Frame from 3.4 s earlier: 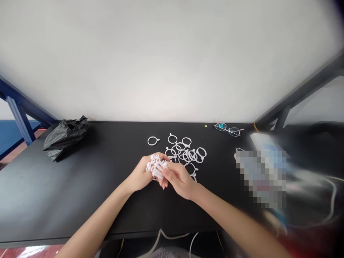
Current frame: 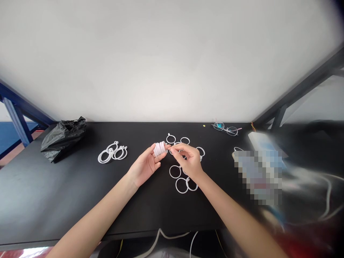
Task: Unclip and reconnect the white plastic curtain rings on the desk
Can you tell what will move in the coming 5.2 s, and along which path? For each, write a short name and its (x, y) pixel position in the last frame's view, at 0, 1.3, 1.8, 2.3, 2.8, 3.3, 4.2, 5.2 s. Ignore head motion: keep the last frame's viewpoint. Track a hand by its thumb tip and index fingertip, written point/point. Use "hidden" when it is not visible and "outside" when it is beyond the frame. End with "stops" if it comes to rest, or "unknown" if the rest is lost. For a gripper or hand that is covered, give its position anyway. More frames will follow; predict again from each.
bunch of white curtain rings: (160, 149) (168, 163) (165, 159) (163, 161) (163, 164) (162, 162) (160, 166) (128, 152)
left hand: (156, 144)/(165, 144) (173, 175)/(171, 181) (168, 168)/(166, 172) (165, 165)/(168, 155) (169, 169)/(173, 162) (161, 163)/(166, 160) (165, 167)/(168, 166) (131, 154)/(125, 156)
right hand: (172, 150)/(170, 152) (168, 166)/(165, 161) (166, 168)/(165, 157) (156, 178)/(161, 167) (158, 177)/(156, 173) (157, 168)/(158, 172) (165, 168)/(165, 184) (175, 146)/(173, 149)

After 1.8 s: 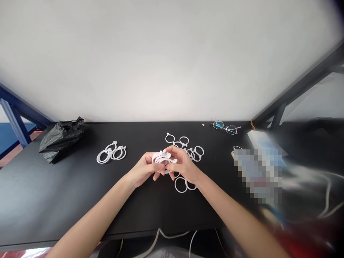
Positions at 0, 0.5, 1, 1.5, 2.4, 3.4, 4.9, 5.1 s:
bunch of white curtain rings: (163, 158) (162, 160) (162, 163) (160, 162) (159, 166) (127, 153) (130, 153) (130, 153)
left hand: (167, 167)/(165, 171) (164, 165)/(166, 155) (167, 168)/(172, 161) (160, 162)/(165, 160) (164, 166)/(167, 165) (130, 154)/(124, 156) (175, 157)/(175, 159) (176, 158)/(177, 159)
right hand: (164, 167)/(164, 156) (154, 178)/(160, 167) (156, 177)/(155, 173) (156, 168)/(156, 172) (163, 168)/(164, 184) (173, 145)/(171, 148) (182, 159)/(186, 157) (181, 159)/(182, 158)

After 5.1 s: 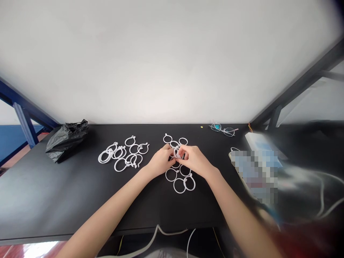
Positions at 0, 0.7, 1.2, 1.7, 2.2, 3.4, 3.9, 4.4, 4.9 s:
bunch of white curtain rings: (177, 153) (167, 154) (166, 149) (158, 149) (160, 149) (168, 156) stops
left hand: (174, 159)/(175, 160) (171, 153)/(168, 156) (162, 143)/(164, 141) (161, 144)/(156, 134) (158, 140)/(161, 135) (169, 161)/(161, 156) (163, 157)/(171, 150) (165, 160)/(172, 159) (166, 159)/(173, 153)
right hand: (179, 159)/(180, 158) (182, 151)/(185, 149) (171, 154)/(171, 148) (174, 161)/(177, 164) (175, 147)/(175, 150) (168, 167)/(169, 159) (161, 167)/(164, 160) (162, 162)/(165, 162) (161, 161)/(161, 166)

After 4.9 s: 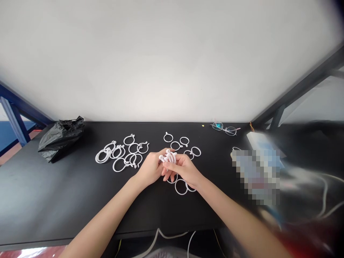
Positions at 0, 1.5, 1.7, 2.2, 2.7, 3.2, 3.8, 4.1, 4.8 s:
bunch of white curtain rings: (168, 157) (125, 147) (125, 148) (124, 150) stops
bunch of white curtain rings: hidden hidden hidden hidden (171, 139) (164, 144) (159, 145) (171, 155) (166, 151)
left hand: (168, 159)/(175, 153) (121, 151)/(122, 156) (125, 151)/(122, 152) (142, 147)/(140, 139) (172, 143)/(170, 143) (162, 144)/(161, 138) (165, 143)/(161, 137) (173, 147)/(172, 144) (170, 145)/(171, 140)
right hand: (163, 162)/(162, 167) (174, 151)/(169, 147) (176, 149)/(172, 147) (191, 141)/(191, 140) (194, 155)/(193, 153) (189, 143)/(189, 144) (180, 153)/(181, 150) (175, 157)/(176, 154) (176, 149)/(177, 148)

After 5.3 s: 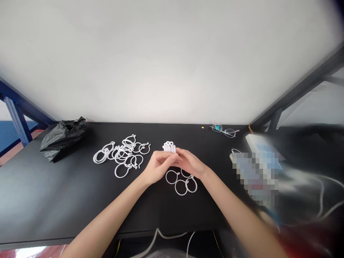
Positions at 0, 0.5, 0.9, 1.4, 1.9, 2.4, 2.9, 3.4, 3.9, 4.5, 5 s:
bunch of white curtain rings: (169, 148) (178, 149) (173, 151) (172, 154) (168, 156) (167, 156) (166, 158) (168, 157) (166, 159) (167, 158) (170, 156)
left hand: (177, 153)/(183, 162) (179, 155)/(171, 165) (172, 153)/(170, 145) (170, 159)/(172, 161) (171, 157)/(166, 163) (171, 161)/(173, 165) (173, 158)/(177, 157) (167, 157)/(176, 151) (169, 157)/(171, 165) (165, 159)/(165, 166) (168, 156)/(167, 160)
right hand: (175, 147)/(168, 156) (174, 152)/(176, 150) (170, 159)/(175, 153) (165, 163)/(168, 162) (169, 155)/(163, 162) (168, 158)/(167, 170) (169, 160)/(167, 173) (172, 153)/(165, 167) (169, 160)/(167, 173) (172, 159)/(167, 169) (171, 160)/(168, 162)

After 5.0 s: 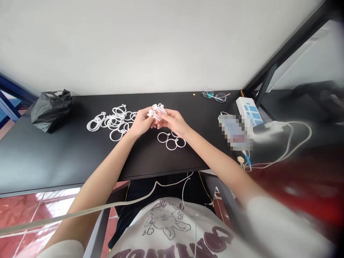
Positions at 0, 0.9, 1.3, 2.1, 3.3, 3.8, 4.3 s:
bunch of white curtain rings: (156, 112) (157, 115) (155, 115) (141, 121) (134, 120) stops
white plastic curtain ring: (176, 131) (176, 131) (176, 131) (176, 131) (170, 116) (164, 119) (161, 114)
left hand: (158, 117)/(157, 121) (158, 116)/(155, 118) (154, 117)/(152, 118) (138, 121)/(136, 117) (168, 118)/(167, 117) (163, 114)/(162, 119) (157, 110)/(154, 119)
right hand: (157, 114)/(157, 120) (156, 116)/(158, 119) (157, 114)/(159, 114) (169, 108)/(171, 109) (165, 111)/(168, 113) (166, 113)/(166, 117) (166, 110)/(167, 115)

